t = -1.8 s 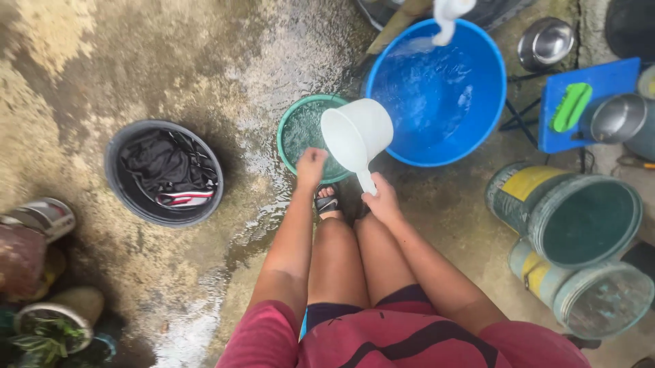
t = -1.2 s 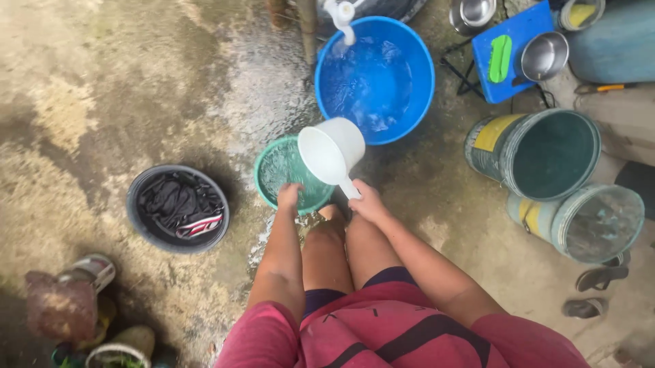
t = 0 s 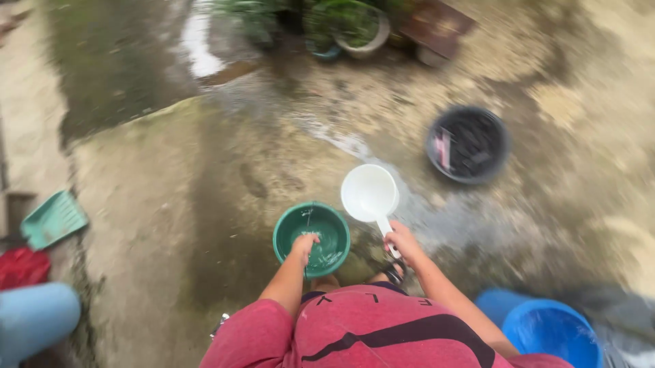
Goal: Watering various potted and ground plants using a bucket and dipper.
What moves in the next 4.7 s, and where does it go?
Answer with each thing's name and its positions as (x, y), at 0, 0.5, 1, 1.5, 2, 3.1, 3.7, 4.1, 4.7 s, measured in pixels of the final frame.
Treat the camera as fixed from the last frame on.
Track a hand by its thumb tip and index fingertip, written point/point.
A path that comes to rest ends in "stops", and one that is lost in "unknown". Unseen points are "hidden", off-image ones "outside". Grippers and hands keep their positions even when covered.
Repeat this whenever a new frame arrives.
green plastic bucket: (311, 239) (214, 256) (160, 229) (112, 164) (56, 96) outside outside outside outside
white plastic dipper: (370, 195) (214, 165) (107, 98) (29, 36) outside outside outside outside outside
left hand: (318, 241)/(314, 240) (214, 254)/(217, 256) (147, 218)/(145, 223) (94, 149)/(100, 154) (32, 79)/(40, 85) outside outside outside outside
right hand: (385, 239)/(384, 234) (248, 186)/(247, 186) (141, 106)/(144, 107) (56, 43)/(59, 45) outside outside outside outside outside

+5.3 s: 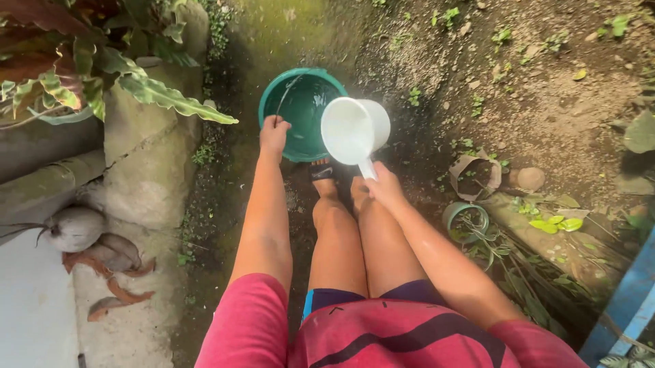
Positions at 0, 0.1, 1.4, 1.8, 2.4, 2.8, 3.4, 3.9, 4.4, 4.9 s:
green plastic bucket: (303, 114) (322, 114) stops
white plastic dipper: (355, 132) (327, 114) (466, 185) outside outside outside outside outside outside outside
left hand: (288, 125)/(277, 118) (279, 131)/(246, 111) (450, 215)/(417, 136) outside outside outside outside outside outside outside
right hand: (366, 178)/(369, 173) (347, 165)/(350, 154) (470, 252)/(452, 253) outside/(628, 287) (610, 339)/(625, 328) (591, 359)/(603, 357) outside (598, 328)/(606, 311) outside (595, 296)/(602, 281)

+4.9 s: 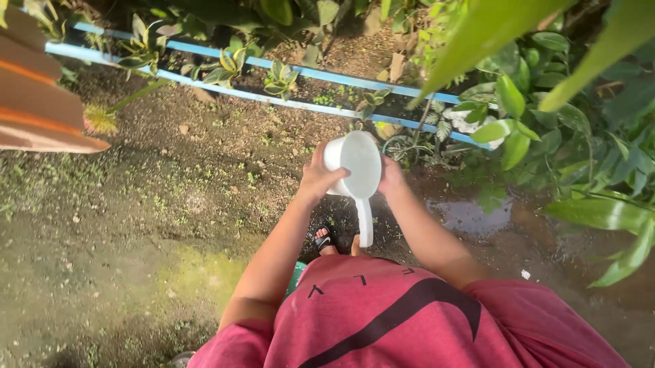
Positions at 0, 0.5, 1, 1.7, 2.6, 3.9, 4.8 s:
white plastic dipper: (354, 167) (341, 125) (354, 157) (332, 154) (253, 136) (350, 155) (371, 163)
left hand: (344, 175)/(319, 141) (326, 140)/(303, 115) (346, 169)/(317, 135) (319, 169)/(295, 146) (232, 149)/(215, 129) (340, 164)/(326, 119) (361, 170)/(344, 129)
right hand: (380, 152)/(368, 150) (401, 89)/(389, 88) (379, 145)/(367, 143) (361, 134)/(350, 136) (299, 111)/(288, 112) (384, 159)/(373, 150) (391, 166)/(379, 158)

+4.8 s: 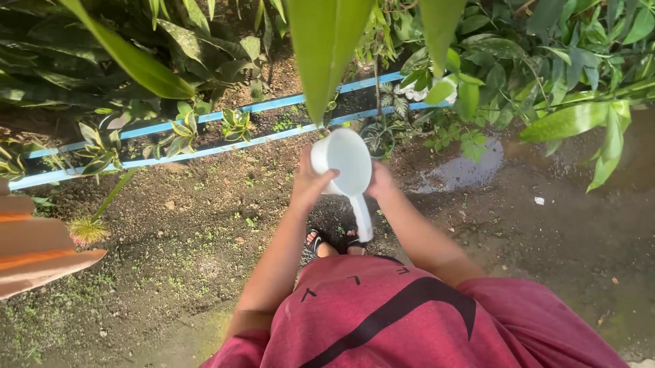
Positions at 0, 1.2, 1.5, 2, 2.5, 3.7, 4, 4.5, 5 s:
white plastic dipper: (343, 164) (246, 199) (175, 196) (91, 158) (82, 184) (111, 128) (58, 123) outside outside
left hand: (337, 174)/(307, 144) (227, 214)/(216, 202) (167, 207)/(139, 195) (67, 173)/(63, 154) (72, 196)/(62, 180) (105, 202)/(116, 196) (129, 235)/(138, 227) (106, 260)/(117, 266) outside
right hand: (366, 157)/(352, 155) (286, 167)/(272, 172) (237, 164)/(226, 168) (170, 108)/(150, 119) (176, 163)/(170, 167) (132, 181)/(128, 153) (85, 158)/(80, 141) (38, 182)/(34, 177) outside

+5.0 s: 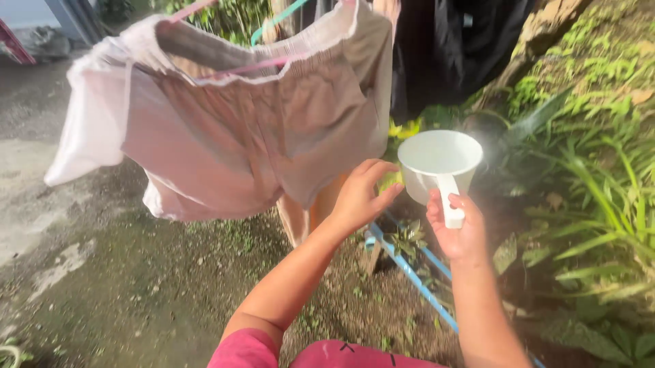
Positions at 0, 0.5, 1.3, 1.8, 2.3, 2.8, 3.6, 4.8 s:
white plastic dipper: (439, 167) (441, 181) (367, 241) (213, 226) (185, 162) (221, 116) (301, 116) (305, 141)
left hand: (400, 187)/(396, 168) (400, 192)/(396, 183) (342, 231)/(339, 224) (188, 210)/(188, 200) (167, 173)/(170, 157) (209, 125)/(205, 113) (248, 95)/(253, 87) (276, 110)/(282, 107)
right hand: (455, 197)/(443, 186) (447, 216)/(438, 202) (381, 281)/(370, 262) (230, 251)/(227, 243) (185, 188)/(194, 184) (229, 150)/(237, 141) (296, 128)/(297, 131) (303, 151)/(306, 154)

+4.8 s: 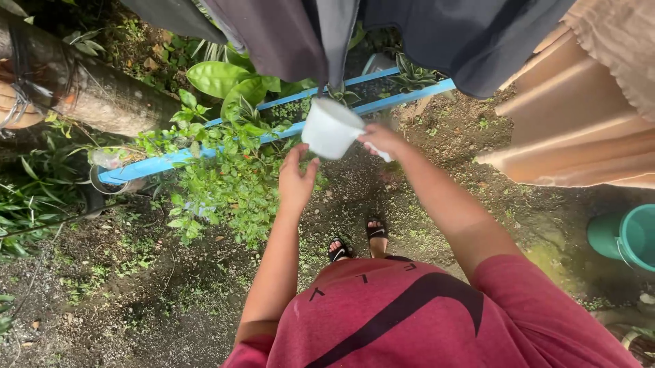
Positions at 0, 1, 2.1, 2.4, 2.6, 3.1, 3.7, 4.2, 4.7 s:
white plastic dipper: (332, 129) (382, 163) outside outside outside outside outside outside outside
left hand: (316, 160)/(305, 145) (363, 194)/(355, 178) outside/(651, 341) outside outside outside outside outside outside
right hand: (358, 137)/(356, 135) (408, 188)/(407, 181) outside outside outside outside (652, 247)/(646, 251) outside outside

